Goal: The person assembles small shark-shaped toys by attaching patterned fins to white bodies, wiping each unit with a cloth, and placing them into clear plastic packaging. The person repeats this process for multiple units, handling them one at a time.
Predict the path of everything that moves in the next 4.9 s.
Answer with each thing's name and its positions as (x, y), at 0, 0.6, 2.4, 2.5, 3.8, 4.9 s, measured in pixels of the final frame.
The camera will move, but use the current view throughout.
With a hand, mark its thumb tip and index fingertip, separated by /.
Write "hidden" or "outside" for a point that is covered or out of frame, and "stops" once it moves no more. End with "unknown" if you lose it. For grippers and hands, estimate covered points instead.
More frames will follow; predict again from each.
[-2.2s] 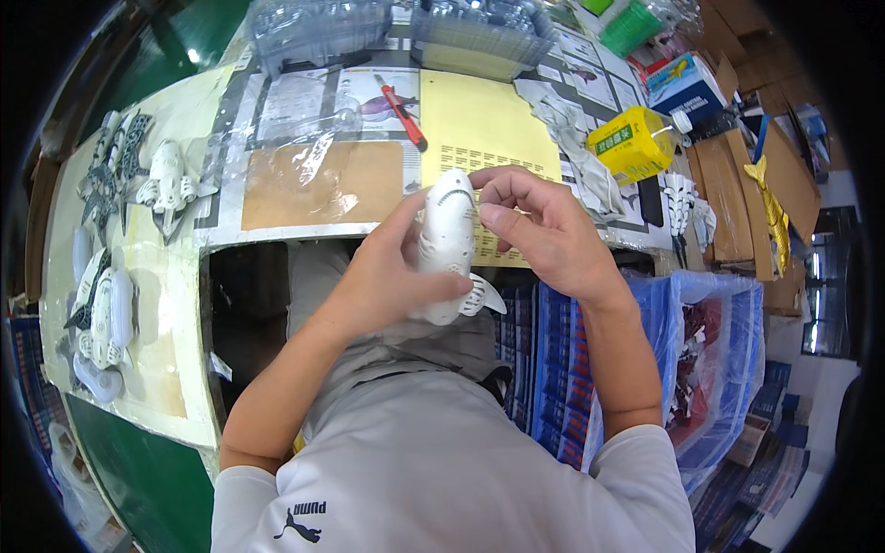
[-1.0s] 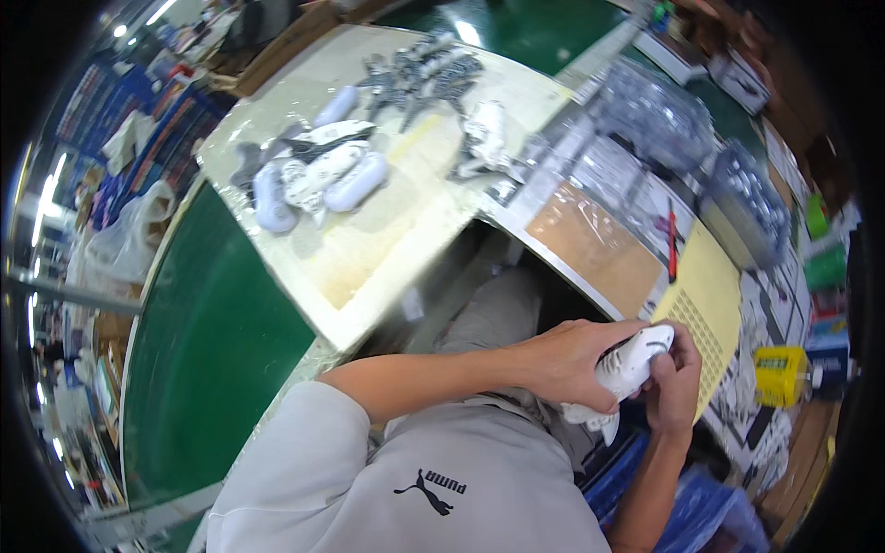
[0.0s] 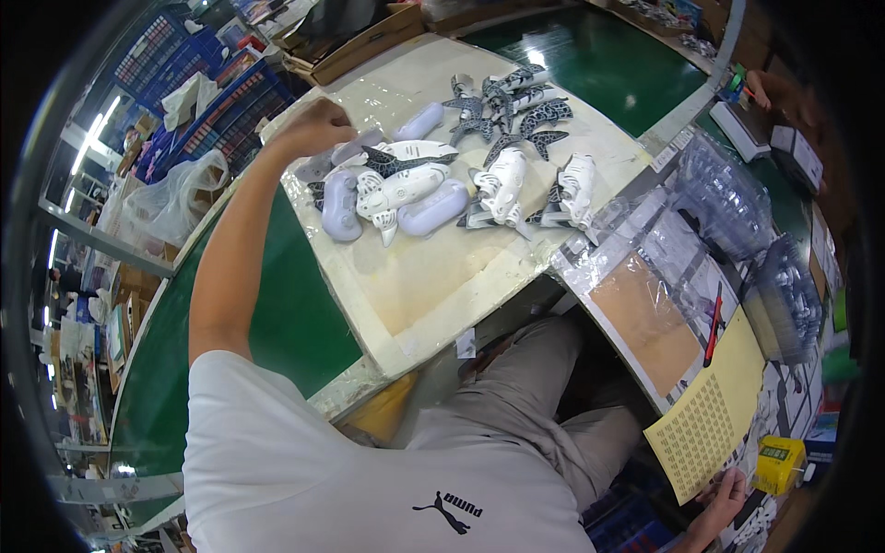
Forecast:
white toy shark body: (412, 155) hidden (691, 458) (691, 459) (659, 468) (429, 272)
left hand: (356, 133)/(344, 133) (369, 147)/(380, 124) (675, 481)/(684, 441) (676, 481)/(685, 441) (631, 493)/(656, 447) (298, 153)/(295, 151)
right hand: (734, 469)/(725, 473) (731, 470)/(732, 469) (729, 454)/(724, 455) (730, 455)/(725, 455) (686, 446)/(692, 420) (728, 467)/(728, 466)

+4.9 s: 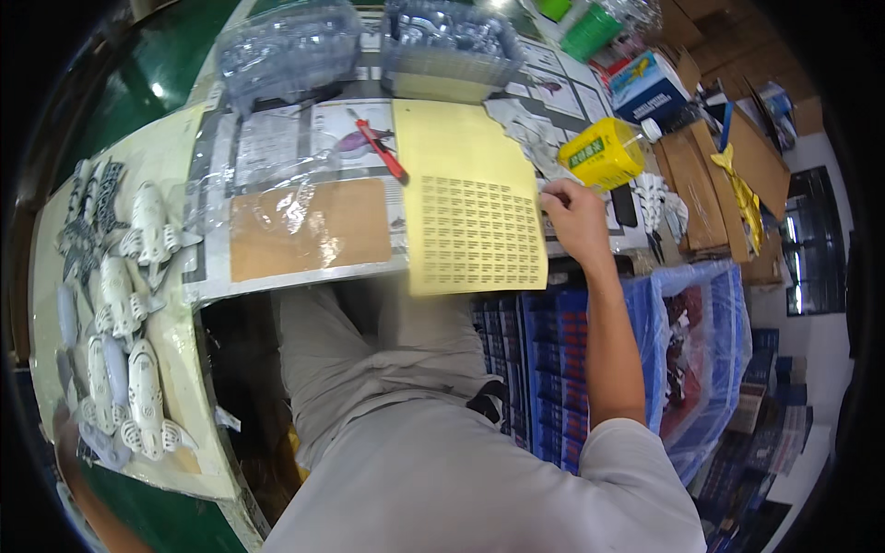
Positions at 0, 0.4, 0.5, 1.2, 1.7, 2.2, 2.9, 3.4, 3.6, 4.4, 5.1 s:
white toy shark body: hidden hidden hidden (373, 332) (441, 263) (426, 270) (431, 290) (358, 330) (309, 362) (252, 381) (213, 393)
patterned shark tail fin: hidden hidden hidden hidden hidden hidden hidden hidden (72, 251) (86, 197) (317, 544)
left hand: (62, 407)/(60, 408) (51, 429)/(47, 424) (51, 444)/(45, 436) (388, 353)/(372, 285) (473, 292)/(440, 236) (460, 310)/(413, 234) (463, 332)/(426, 248) (355, 342)/(360, 297) (305, 384)/(305, 325) (271, 408)/(237, 351) (160, 418)/(182, 348)
right hand: (543, 196)/(544, 195) (515, 192)/(514, 188) (514, 194)/(513, 189) (508, 192)/(509, 190) (516, 189)/(506, 193) (452, 230)/(442, 229) (436, 244)/(427, 220) (437, 221)/(441, 235) (314, 153)/(328, 165) (107, 155)/(116, 148) (392, 346)/(279, 284)

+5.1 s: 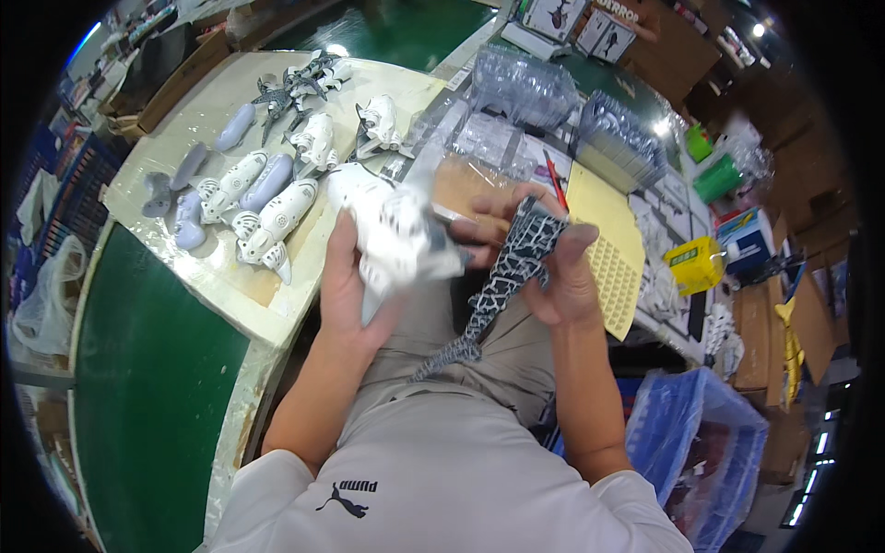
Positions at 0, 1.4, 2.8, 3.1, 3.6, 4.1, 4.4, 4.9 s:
white toy shark body: (387, 232) (440, 264) (457, 268) (556, 203) (529, 182) (506, 164) (493, 156) hidden
patterned shark tail fin: (501, 283) (537, 243) (563, 249) (533, 201) (486, 139) (509, 149) (525, 191) (513, 193)
clear plastic packaging tray: (484, 159) (484, 159) (484, 159) (484, 159) (484, 159) (506, 178) (494, 174) (504, 178)
left hand: (326, 213)/(390, 189) (435, 293)/(437, 213) (472, 242)/(478, 214) (525, 190)/(510, 165) (456, 191)/(447, 175) (492, 158)/(499, 127) (449, 175)/(462, 155) (567, 163)/(584, 155)
right hand: (588, 221)/(509, 189) (512, 267)/(508, 233) (546, 232)/(520, 235) (565, 221)/(547, 193) (519, 163)/(505, 129) (523, 169)/(525, 145) (531, 186)/(541, 174) (610, 140)/(614, 149)

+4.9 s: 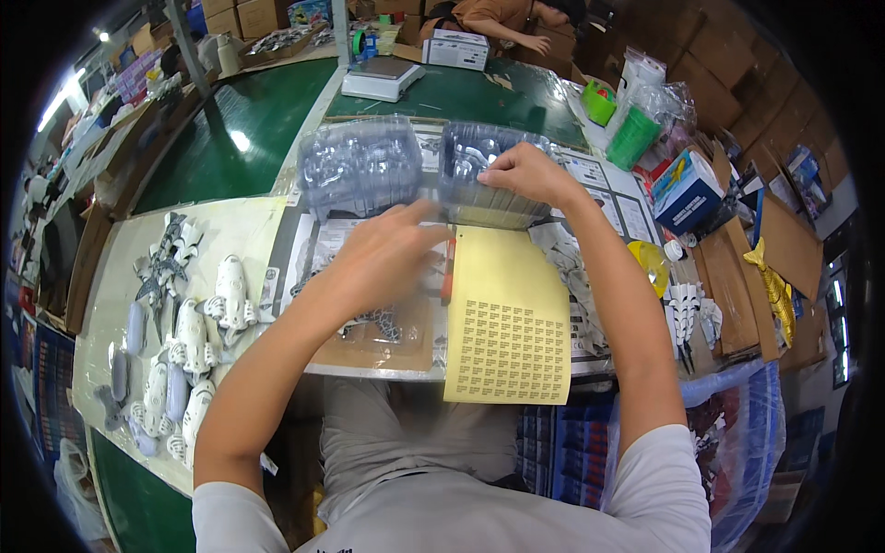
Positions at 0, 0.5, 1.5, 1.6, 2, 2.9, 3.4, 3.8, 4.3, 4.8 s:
clear plastic packaging lid: (495, 159) (491, 161) (363, 271) stops
white remote controller: (135, 328) (135, 328) (135, 328) (134, 325) (128, 313) (303, 301) (442, 321) (458, 316) (505, 298) (483, 320)
grey wiping cloth: (592, 315) (592, 315) (592, 315) (592, 315) (592, 315) (592, 315) (592, 315) (603, 321) (522, 371) (545, 374)
left hand: (425, 257)/(443, 234) (467, 226)/(482, 215) (245, 220)/(234, 212) (168, 239)/(162, 239) (134, 309)/(128, 306) (253, 280)/(319, 254) (396, 306)/(444, 298) (422, 300)/(456, 293) (468, 280)/(514, 296) (439, 291)/(489, 291)
right hand: (481, 179)/(491, 184) (516, 157)/(517, 156) (411, 202)/(421, 204) (420, 199)/(426, 201) outside (489, 388)/(474, 370) (548, 325)/(534, 330) (569, 283)/(571, 280) (537, 340)/(547, 332) (582, 331)/(562, 335)

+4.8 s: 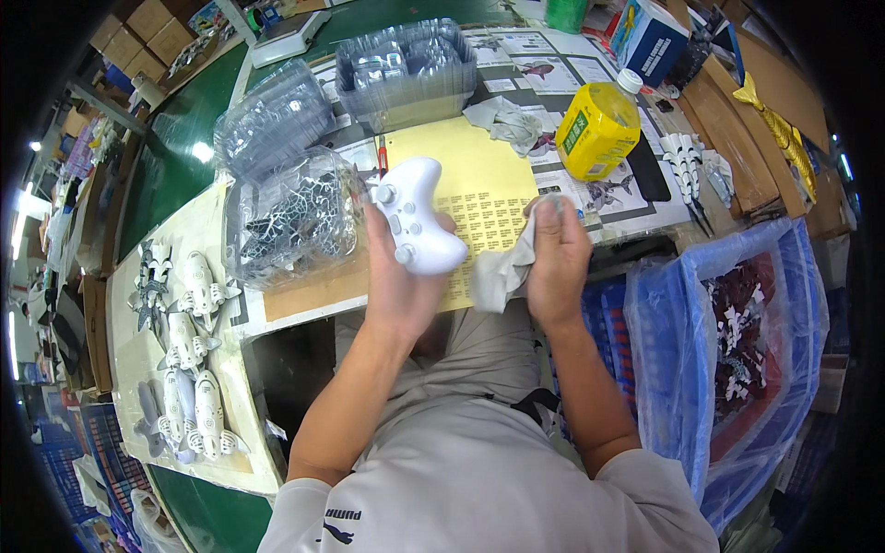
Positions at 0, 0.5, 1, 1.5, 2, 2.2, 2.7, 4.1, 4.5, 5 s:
clear plastic packaging tray: (297, 232) (297, 232) (297, 232) (297, 232) (297, 232) (297, 232) (297, 234) (141, 192) stops
clear plastic packaging lid: (293, 214) (293, 214) (293, 214) (293, 214) (293, 214) (293, 214) (289, 216) (136, 188) stops
white remote controller: (415, 217) (442, 262) (436, 259) (454, 283) (413, 278) (319, 263) (317, 202) (138, 164) stops
grey wiping cloth: (512, 260) (479, 247) (580, 139) (511, 287) (563, 112) (538, 153) (531, 150) stops
white toy shark body: hidden hidden hidden hidden outside outside outside hidden (221, 532) (163, 508)
left hand: (359, 203)/(418, 185) (396, 231)/(447, 223) (438, 274)/(442, 234) (466, 308)/(452, 251) (466, 315)/(416, 247) (399, 280)/(328, 233) (244, 221)/(230, 225) (115, 337)/(109, 342) (244, 519)/(223, 515) (182, 487)/(170, 479)
right hand: (538, 197)/(520, 209) (472, 201)/(467, 216) (599, 72)/(569, 92) (495, 222)/(499, 230) (548, 100)/(564, 96) (537, 193)/(551, 161) (342, 180)/(370, 139) (310, 277)/(309, 268) (308, 267)/(309, 257) (373, 228)/(371, 220)

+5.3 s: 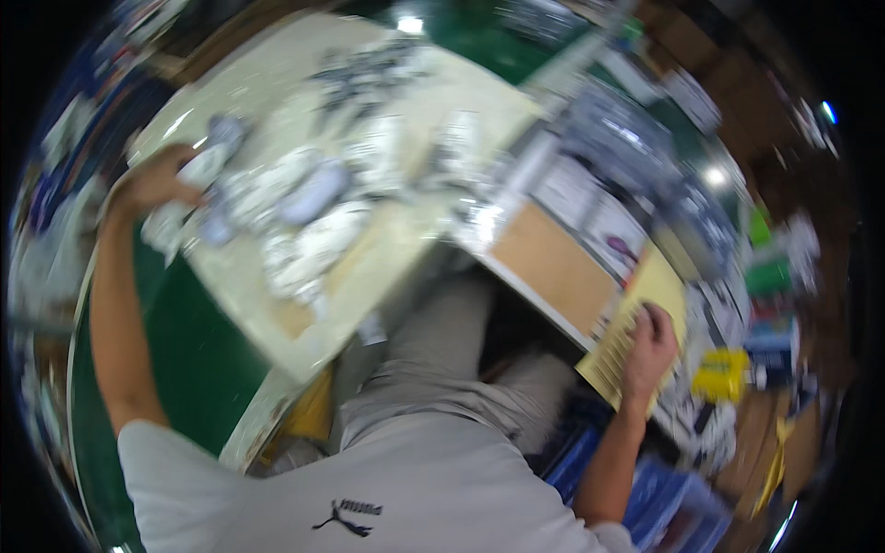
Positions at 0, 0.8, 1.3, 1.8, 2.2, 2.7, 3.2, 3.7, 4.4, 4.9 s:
white toy shark body: (185, 194) (514, 386) (529, 369) (572, 377) (576, 374) (565, 378) (565, 380) (571, 385) (574, 376) (576, 366)
left hand: (189, 208)/(197, 161) (463, 331)/(470, 321) (541, 409)/(539, 341) (590, 412)/(596, 351) (592, 407)/(595, 352) (581, 416)/(587, 366) (583, 416)/(588, 361) (586, 419)/(598, 352) (593, 412)/(595, 355) (594, 404)/(599, 345)
right hand: (643, 312)/(641, 305) (669, 360)/(668, 357) (653, 348)/(653, 346) (651, 353)/(654, 348) (662, 351)/(660, 351) (665, 423)/(659, 430) (658, 348)/(661, 345) (646, 345)/(647, 346) (660, 344)/(653, 343) (626, 359)/(618, 349)

